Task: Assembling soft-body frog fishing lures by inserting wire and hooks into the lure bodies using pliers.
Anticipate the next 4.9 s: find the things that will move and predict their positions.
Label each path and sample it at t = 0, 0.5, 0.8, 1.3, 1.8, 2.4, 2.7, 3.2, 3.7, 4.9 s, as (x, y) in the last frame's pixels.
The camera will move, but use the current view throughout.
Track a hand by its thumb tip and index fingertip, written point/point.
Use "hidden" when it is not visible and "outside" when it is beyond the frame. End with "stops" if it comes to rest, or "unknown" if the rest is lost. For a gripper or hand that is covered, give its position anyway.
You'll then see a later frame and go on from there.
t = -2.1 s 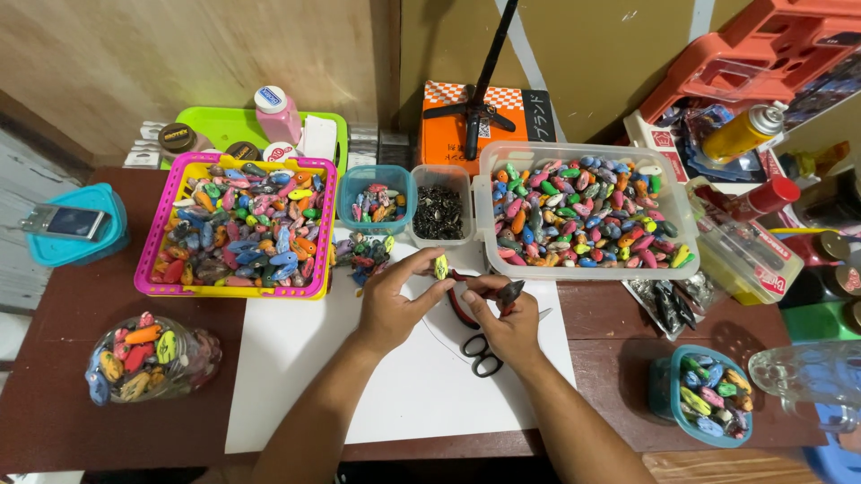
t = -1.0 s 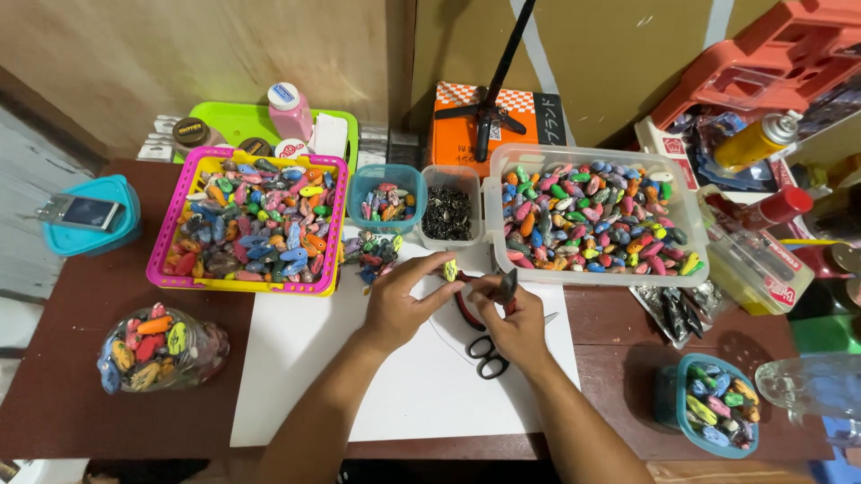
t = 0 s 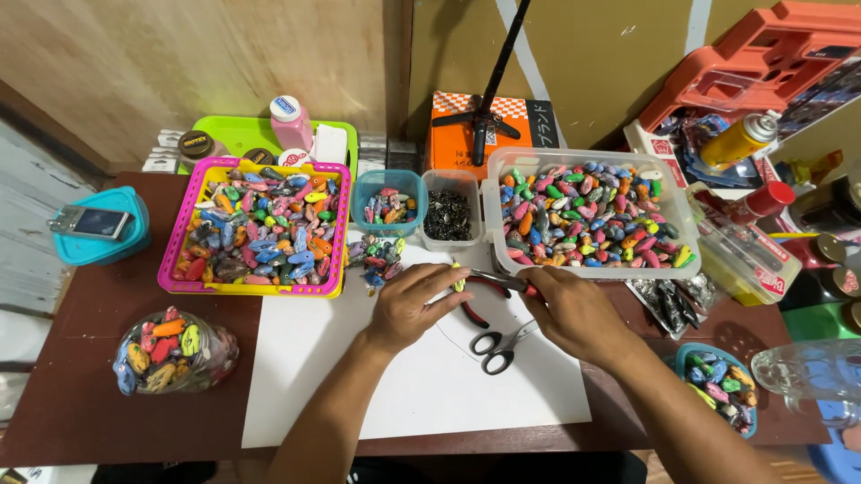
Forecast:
red-handled long-nose pliers: (518, 285) (517, 289) (516, 292) (514, 297) (519, 297) (519, 294) (518, 289) (496, 300) (524, 299) (524, 297)
left hand: (469, 294)/(470, 270) (467, 294)/(466, 274) (467, 297)/(465, 279) (466, 299)/(466, 279) (470, 300)/(467, 283) (468, 301)/(467, 286) (467, 294)/(465, 277) (451, 285)/(471, 265) (468, 288)/(474, 274) (470, 287)/(474, 272)
right hand: (526, 298)/(520, 282) (529, 298)/(522, 279) (528, 300)/(519, 283) (527, 301)/(521, 287) (533, 298)/(535, 290) (533, 282)/(539, 279) (532, 292)/(537, 280) (467, 290)/(473, 273) (477, 296)/(482, 281) (478, 297)/(486, 281)

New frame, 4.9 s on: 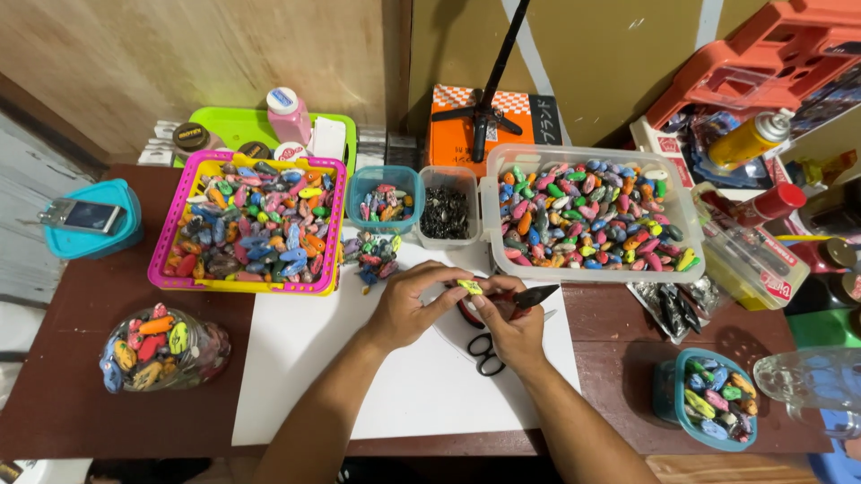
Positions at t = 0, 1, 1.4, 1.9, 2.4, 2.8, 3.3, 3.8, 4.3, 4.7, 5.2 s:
yellow frog lure with black markings: (470, 286) (466, 288) (462, 286) (458, 281) (449, 270) (448, 271) (444, 268) (407, 262) (374, 257) (351, 253) (351, 253)
red-handled long-nose pliers: (522, 300) (518, 306) (508, 319) (506, 316) (496, 316) (496, 312) (495, 305) (473, 294) (460, 293) stops
left hand: (465, 289)/(470, 274) (462, 291)/(462, 277) (458, 286)/(455, 277) (452, 285)/(453, 271) (436, 269)/(447, 258) (431, 269)/(448, 258) (424, 265)/(444, 253) (395, 249)/(395, 238) (376, 254)/(379, 248) (412, 278)/(411, 270) (412, 263)/(413, 252)
right hand: (475, 298)/(483, 282) (471, 302)/(483, 276) (461, 307)/(469, 280) (463, 308)/(475, 282) (458, 311)/(465, 286) (462, 307)/(466, 286) (468, 304)/(469, 282) (470, 303)/(467, 289) (464, 308)/(467, 286) (471, 308)/(473, 284) (473, 313)/(476, 284)

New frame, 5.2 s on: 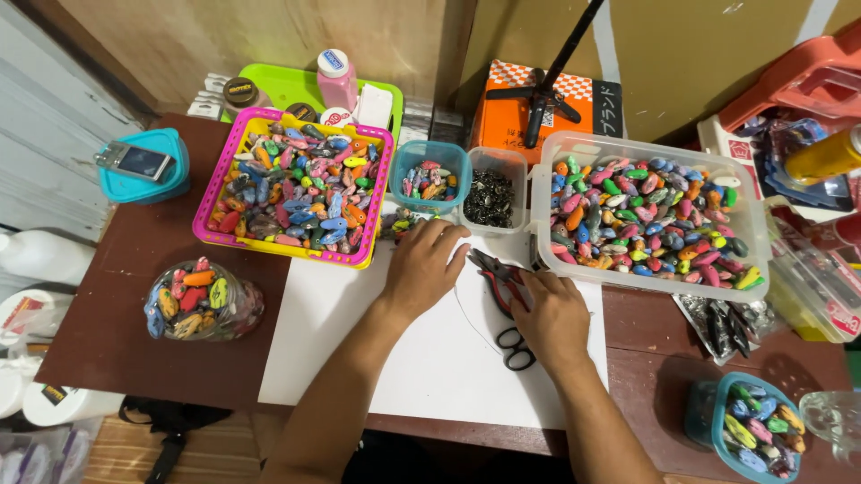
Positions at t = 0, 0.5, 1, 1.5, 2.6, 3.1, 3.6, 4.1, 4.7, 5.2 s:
short thin metal wire: hidden hidden hidden hidden (510, 277) (505, 277) (498, 263) (497, 266) (501, 269) (508, 274)
small dark double fishing hook: hidden hidden hidden (468, 236) (503, 277) (501, 280) (494, 271) (494, 275) (497, 271) (503, 282)
left hand: (466, 244)/(469, 232) (501, 205)/(495, 203) (518, 213)/(509, 208) (455, 229)/(458, 221) (498, 280)/(505, 271) (496, 271)/(500, 265) (490, 270)/(495, 256) (490, 271)/(498, 259) (504, 300)/(507, 254) (501, 280)/(503, 269)
right hand: (516, 301)/(524, 273) (524, 278)/(523, 275) (548, 271)/(543, 268) (504, 290)/(503, 278) (521, 279)/(515, 276) (514, 285)/(508, 286) (540, 295)/(528, 286) (555, 300)/(532, 294) (513, 292)/(502, 288) (516, 282)/(516, 271)

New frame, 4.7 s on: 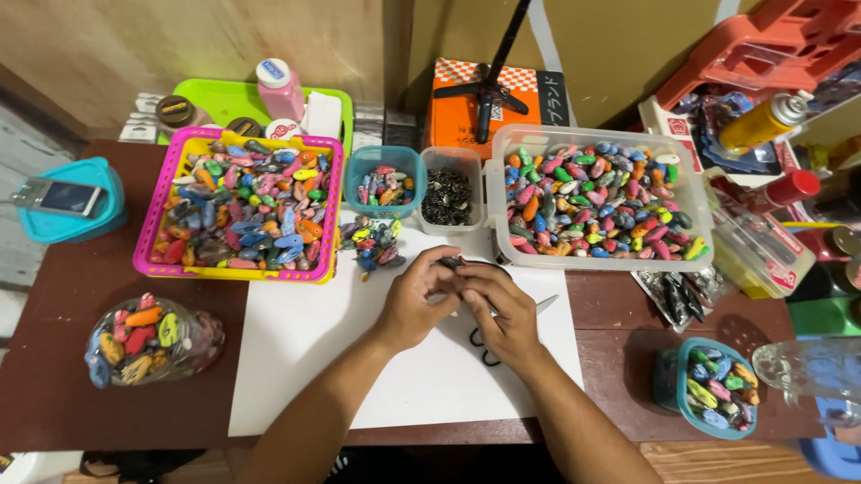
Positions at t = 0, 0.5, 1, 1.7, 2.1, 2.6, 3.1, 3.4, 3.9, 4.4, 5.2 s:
short thin metal wire: (455, 268) (462, 272) (458, 279) (465, 278) (455, 270) (447, 268) (441, 260) (438, 262) (437, 267) (436, 273) (422, 274)
small dark double fishing hook: (451, 270) (458, 280) (455, 282) (458, 290) (445, 287) (445, 283) (436, 279) (437, 281) (438, 283) (421, 278) (418, 280)
left hand: (462, 297)/(459, 251) (456, 278)/(457, 266) (445, 272)/(450, 278) (460, 286)/(455, 272) (448, 273)/(440, 268) (444, 268)/(431, 263) (435, 262)/(426, 262) (435, 262)/(426, 260) (434, 266)/(429, 261) (441, 270)/(441, 266) (434, 270)/(436, 267)
right hand: (466, 290)/(456, 287) (470, 279)/(468, 268) (465, 284)/(460, 276) (470, 280)/(470, 268) (470, 275)/(468, 264) (465, 279)/(464, 268) (502, 258)/(501, 252) (530, 210)/(530, 200) (518, 184)/(516, 183) (538, 191)/(543, 186) (549, 225)/(546, 215)

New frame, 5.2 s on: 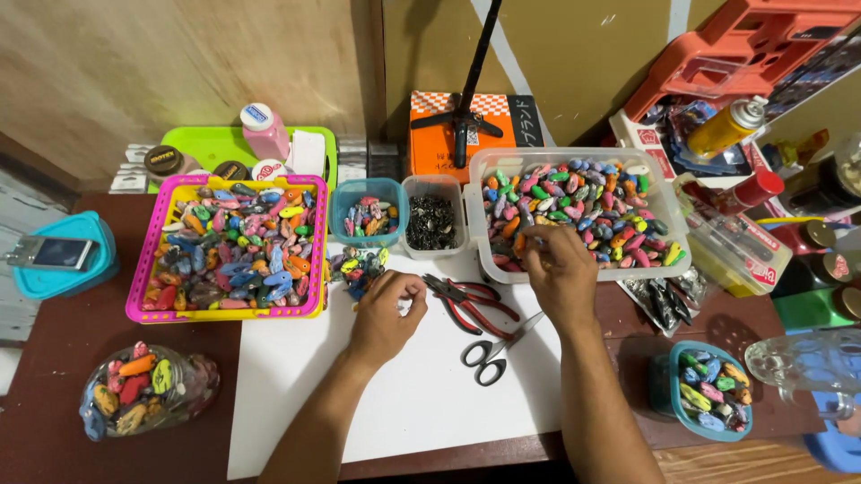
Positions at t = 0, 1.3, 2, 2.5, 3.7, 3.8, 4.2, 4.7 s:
short thin metal wire: (409, 298) hidden (450, 282) hidden (449, 284) stops
light blue patterned frog lure: (533, 242) (448, 286) (453, 296) (456, 301) (450, 299) stops
left hand: (420, 294)/(422, 291) (440, 298)/(439, 272) (435, 298)/(446, 287) (446, 308)/(449, 290) (442, 308)/(443, 284) stops
right hand: (528, 242)/(523, 233) (457, 308)/(456, 271) (454, 310)/(454, 280) stops

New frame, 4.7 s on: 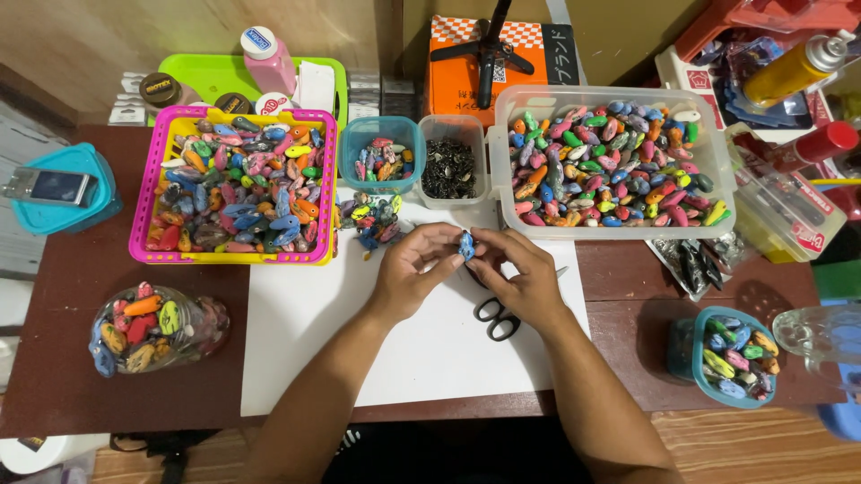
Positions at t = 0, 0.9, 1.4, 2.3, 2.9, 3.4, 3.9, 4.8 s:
short thin metal wire: (467, 230) (463, 244) (463, 247) (470, 247) stops
light blue patterned frog lure: (465, 245) (499, 228) (562, 169) hidden hidden hidden hidden hidden
blue frog lure: hidden hidden hidden hidden hidden (617, 172) (566, 190) (565, 207)
right hand: (471, 260)/(472, 230) (494, 244)/(508, 217) (558, 186)/(570, 158) (642, 197)/(647, 171) (609, 198)/(611, 170) (624, 183)/(634, 180) (584, 198)/(575, 178) (659, 191)/(674, 183)

